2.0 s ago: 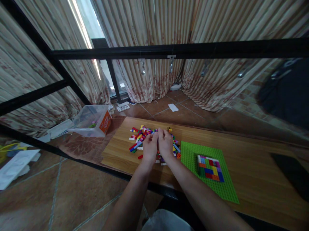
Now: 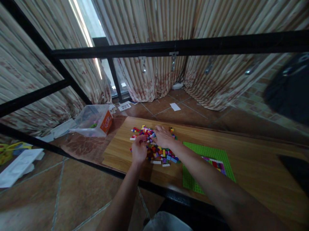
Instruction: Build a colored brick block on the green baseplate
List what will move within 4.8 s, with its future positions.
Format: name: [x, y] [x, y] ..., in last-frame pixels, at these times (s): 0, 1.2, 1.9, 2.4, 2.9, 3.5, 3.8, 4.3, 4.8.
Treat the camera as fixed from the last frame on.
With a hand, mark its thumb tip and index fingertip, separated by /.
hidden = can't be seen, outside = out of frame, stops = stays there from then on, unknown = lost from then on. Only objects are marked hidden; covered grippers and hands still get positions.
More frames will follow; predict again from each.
left hand: [144, 143]/[146, 137] [145, 143]/[147, 140] [159, 143]/[158, 142] [156, 142]/[155, 145] [154, 141]/[154, 135] [145, 143]/[145, 139] [149, 144]/[148, 142] [167, 150]/[165, 144] [161, 149]/[159, 149]
right hand: [152, 138]/[153, 134] [155, 145]/[150, 138] [157, 142]/[156, 141] [162, 140]/[160, 142] [167, 143]/[162, 144] [171, 127]/[171, 126] [171, 131]/[168, 131] [166, 152]/[164, 140] [165, 151]/[162, 147]

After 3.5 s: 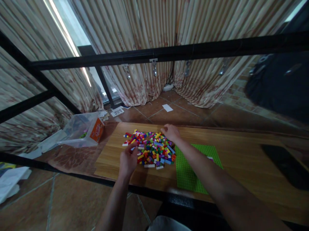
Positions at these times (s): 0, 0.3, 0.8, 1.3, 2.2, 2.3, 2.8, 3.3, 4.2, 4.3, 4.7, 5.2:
joined blue and red bricks: [127, 155] [127, 155] [127, 155] [127, 155] [127, 155] [127, 155] [127, 154] [148, 158] [160, 166] [157, 161] [150, 149] hidden
left hand: [137, 148]/[138, 144] [141, 149]/[140, 147] [157, 153]/[156, 148] [152, 153]/[151, 152] [128, 152]/[128, 147] [123, 157]/[122, 150] [129, 156]/[128, 153] [149, 164]/[145, 163] [153, 151]/[155, 162] [150, 147]/[153, 157] [141, 137]/[146, 143] [141, 138]/[148, 145]
right hand: [162, 129]/[163, 128] [163, 133]/[160, 133] [157, 155]/[154, 144] [156, 154]/[154, 151] [165, 151]/[161, 151] [167, 154]/[164, 153] [165, 160]/[161, 159] [157, 159]/[154, 157] [157, 163]/[157, 164] [156, 157]/[155, 159] [153, 144]/[151, 144] [149, 150]/[147, 153]

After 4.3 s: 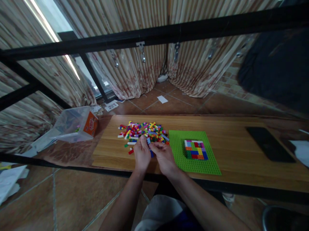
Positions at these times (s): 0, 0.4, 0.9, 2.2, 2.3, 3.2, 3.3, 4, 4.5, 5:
joined blue and red bricks: [150, 146] [143, 137] hidden hidden hidden hidden hidden hidden hidden hidden
left hand: [144, 135]/[147, 145] [135, 127]/[141, 133] [135, 128]/[142, 135] [132, 135]/[130, 135] [132, 136]/[129, 135] [150, 141]/[151, 144] [150, 142]/[151, 145] [153, 142]/[152, 147] [150, 140]/[149, 140] [153, 142]/[153, 141]
right hand: [149, 144]/[149, 147] [147, 134]/[145, 134] [143, 139]/[141, 142] [157, 140]/[154, 140] [158, 141]/[156, 140] [154, 140]/[152, 142] [155, 139]/[153, 143] [155, 141]/[153, 146] [156, 134]/[153, 136] [152, 137]/[150, 140]

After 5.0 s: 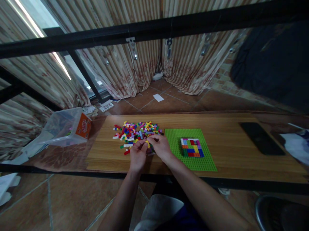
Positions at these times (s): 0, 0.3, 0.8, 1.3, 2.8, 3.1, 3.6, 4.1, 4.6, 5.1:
small light blue brick: hidden hidden hidden hidden [202, 153] [210, 146] [200, 141] [196, 141] [200, 139] hidden
left hand: [149, 142]/[148, 141] [147, 140]/[145, 140] [145, 140]/[142, 140] [135, 147]/[135, 145] stops
right hand: [148, 138]/[146, 141] [149, 138]/[147, 140] [148, 136]/[146, 137] [158, 138]/[154, 137] [201, 156]/[199, 151] [210, 148]/[207, 145] [202, 143]/[198, 140] [197, 144]/[193, 140] [200, 140]/[197, 139] [196, 138]/[198, 140]

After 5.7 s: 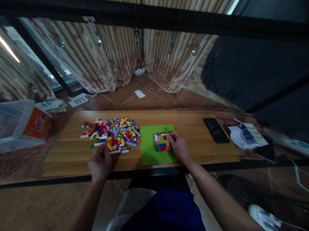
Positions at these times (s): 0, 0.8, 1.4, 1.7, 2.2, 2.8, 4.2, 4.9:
small white brick: hidden hidden [145, 131] [174, 131] [168, 135] [167, 135] [170, 131] [167, 133]
right hand: [168, 135]/[169, 137] [146, 135]/[143, 134] [146, 129]/[142, 130] [175, 130]/[172, 132] [170, 134]/[168, 135] [169, 135]/[166, 136] [170, 132]/[169, 132] [167, 134]/[166, 133]

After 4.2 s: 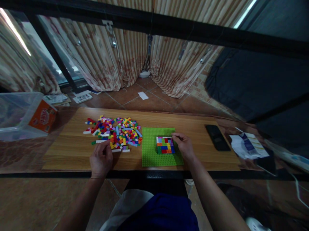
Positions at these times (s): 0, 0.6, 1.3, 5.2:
right hand: [172, 136]/[171, 135] [169, 137]/[168, 136] [190, 139]/[185, 139] unknown

